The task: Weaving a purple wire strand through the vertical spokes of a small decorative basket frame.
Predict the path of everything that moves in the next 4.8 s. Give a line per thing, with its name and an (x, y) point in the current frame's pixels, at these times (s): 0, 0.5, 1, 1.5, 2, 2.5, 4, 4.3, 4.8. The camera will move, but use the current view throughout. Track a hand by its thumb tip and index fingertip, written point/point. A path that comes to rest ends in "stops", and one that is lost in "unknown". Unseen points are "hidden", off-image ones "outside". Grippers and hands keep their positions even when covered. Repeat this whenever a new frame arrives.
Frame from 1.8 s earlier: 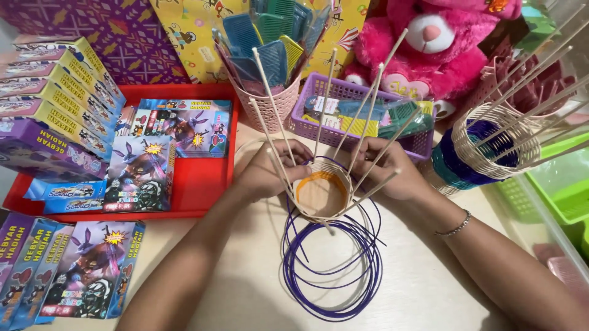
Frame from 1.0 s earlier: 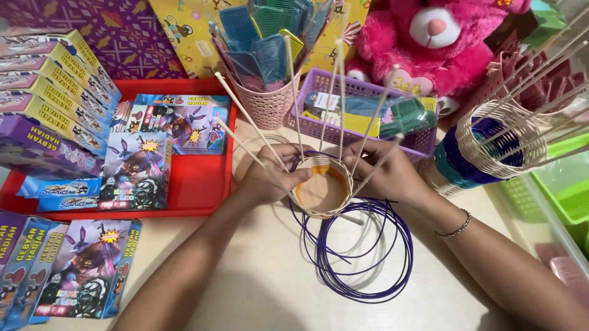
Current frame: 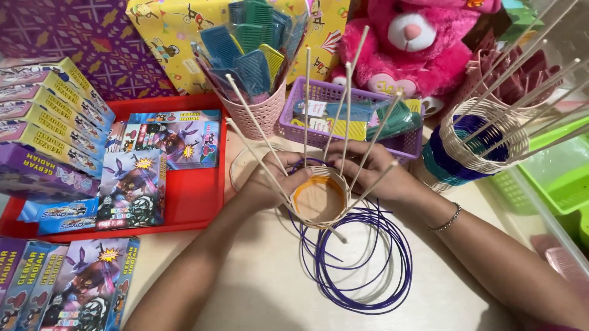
small woven basket frame with orange band: (319, 198) (340, 193) (357, 192) (362, 196) (361, 196) (360, 191) (349, 186) (340, 180) (326, 185)
coil of purple wire: (361, 257) (360, 258) (373, 260) (382, 262) (379, 264) (375, 261) (358, 261) (346, 258) (353, 259)
left hand: (314, 172)/(323, 166) (342, 165)/(351, 158) (357, 162)/(353, 150) (354, 172)/(350, 162) (350, 177)/(350, 163) (347, 174)/(354, 154) (337, 227)/(334, 156) (339, 217)/(323, 146) (325, 223)/(312, 153)
right hand: (335, 163)/(325, 147) (370, 174)/(356, 147) (387, 173)/(381, 164) (394, 174)/(379, 166) (395, 175)/(378, 168) (396, 175)/(381, 165) (385, 174)/(382, 174) (379, 174)/(377, 170) (360, 166)/(358, 165)

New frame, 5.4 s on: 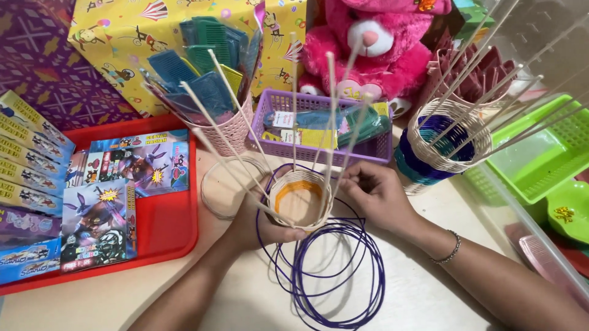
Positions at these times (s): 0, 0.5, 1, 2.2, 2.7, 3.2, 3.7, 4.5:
small woven basket frame with orange band: (300, 200) (305, 203) (311, 196) (309, 204) (309, 210) (309, 207) (311, 201) (306, 191)
coil of purple wire: (335, 273) (346, 273) (345, 269) (342, 280) (338, 283) (329, 285) (316, 283) (304, 275)
left hand: (299, 239)/(289, 170) (304, 243)/(297, 173) (288, 227)/(289, 165) (278, 183)/(288, 172) (290, 186)/(300, 173) (280, 177)/(288, 175) (274, 190)/(273, 184) (267, 189)/(272, 176)
right hand: (340, 182)/(338, 180) (331, 178)/(333, 181) (340, 171)/(340, 176) (329, 178)/(314, 164) (330, 186)/(308, 174) (334, 189)/(317, 171) (339, 184)/(326, 167) (340, 179)/(327, 163)

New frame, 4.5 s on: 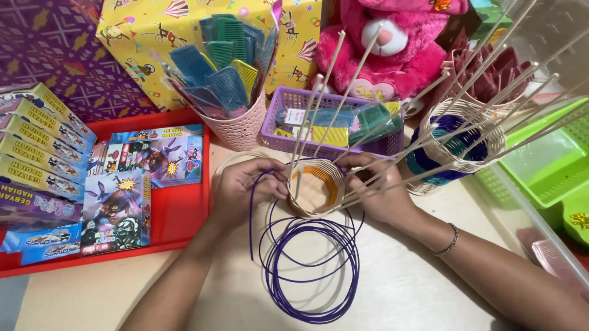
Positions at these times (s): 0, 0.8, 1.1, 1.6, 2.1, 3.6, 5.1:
small woven basket frame with orange band: (316, 187) (313, 188) (306, 185) (302, 185) (302, 186) (307, 187) (304, 196)
left hand: (277, 183)/(282, 171) (303, 212)/(292, 185) (301, 214)/(278, 185) (300, 215)/(280, 181) (302, 219)/(281, 168) (305, 240)/(287, 157) (295, 220)/(299, 161)
right hand: (350, 176)/(337, 160) (352, 170)/(337, 164) (348, 199)/(335, 160) (334, 216)/(337, 154) (333, 201)/(333, 172) (337, 177)/(339, 180) (331, 175)/(332, 183)

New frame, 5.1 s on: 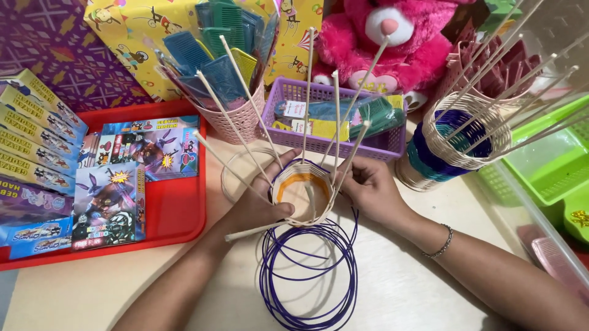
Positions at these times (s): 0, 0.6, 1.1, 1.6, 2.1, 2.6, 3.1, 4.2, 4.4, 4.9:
small woven basket frame with orange band: (303, 192) (305, 193) (300, 197) (301, 200) (294, 197) (297, 199) (305, 192) (309, 188) (309, 188) (289, 177)
coil of purple wire: (308, 275) (309, 278) (296, 277) (304, 280) (296, 271) (305, 277) (285, 271) (290, 268) (290, 266) (287, 258)
left hand: (294, 216)/(298, 155) (286, 209)/(286, 146) (284, 216)/(292, 149) (289, 217)/(298, 162) (288, 215)/(292, 161) (288, 218)/(297, 164) (293, 189)/(279, 162) (276, 175)/(274, 188) (284, 166)/(279, 181) (256, 161)/(256, 171)
right hand: (331, 171)/(332, 179) (342, 183)/(341, 187) (334, 179)/(333, 181) (332, 178)/(342, 190) (311, 169)/(320, 173) (324, 181)/(330, 188) (334, 188)/(335, 178) (337, 174)/(318, 153) (334, 174)/(315, 151) (322, 180)/(324, 175)

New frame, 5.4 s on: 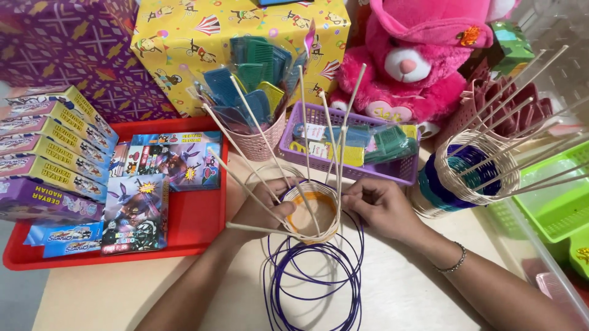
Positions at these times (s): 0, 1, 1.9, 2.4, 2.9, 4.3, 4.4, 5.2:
small woven basket frame with orange band: (311, 211) (313, 215) (312, 220) (312, 218) (310, 222) (318, 219) (319, 220) (302, 200)
coil of purple wire: (315, 286) (337, 287) (332, 290) (312, 288) (295, 288) (299, 289) (299, 289) (304, 278)
left hand: (293, 208)/(303, 185) (304, 205)/(308, 180) (307, 216)/(301, 186) (297, 220)/(303, 189) (302, 211)/(308, 194) (290, 206)/(285, 203) (291, 202)/(290, 212) (283, 193)/(290, 168)
right hand: (344, 199)/(343, 200) (341, 196)/(342, 200) (329, 194)/(332, 197) (331, 196)/(334, 197) (338, 212)/(323, 189) (341, 200)/(332, 184) (339, 201)/(330, 184) (338, 201)/(339, 198)

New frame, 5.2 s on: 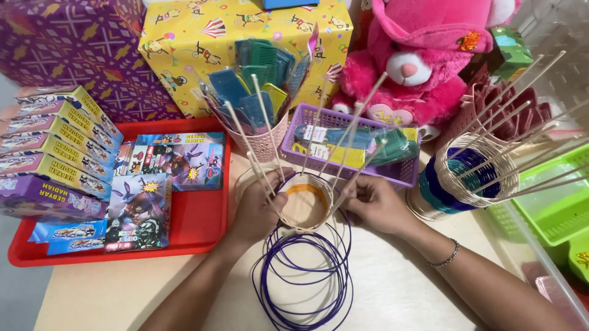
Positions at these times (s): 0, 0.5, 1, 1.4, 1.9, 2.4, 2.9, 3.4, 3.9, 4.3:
small woven basket frame with orange band: (304, 202) (309, 208) (313, 212) (315, 214) (318, 217) (320, 220) (316, 210) stops
coil of purple wire: (305, 279) (325, 283) (332, 286) (341, 286) (343, 288) (346, 288) (330, 284) (321, 281) stops
left hand: (285, 195)/(292, 170) (285, 211)/(299, 172) (291, 216)/(307, 170) (289, 213)/(300, 184) (290, 217)/(309, 186) (295, 223)/(307, 190) (303, 203)/(295, 187) (284, 198)/(282, 203) (279, 194)/(282, 201) (286, 204)/(284, 210)
right hand: (340, 203)/(341, 200) (346, 191)/(336, 185) (341, 195)/(340, 192) (347, 190)/(342, 188) (340, 188)/(335, 180) (335, 194)/(328, 183) (337, 189)/(331, 179) (342, 193)/(330, 175) stops

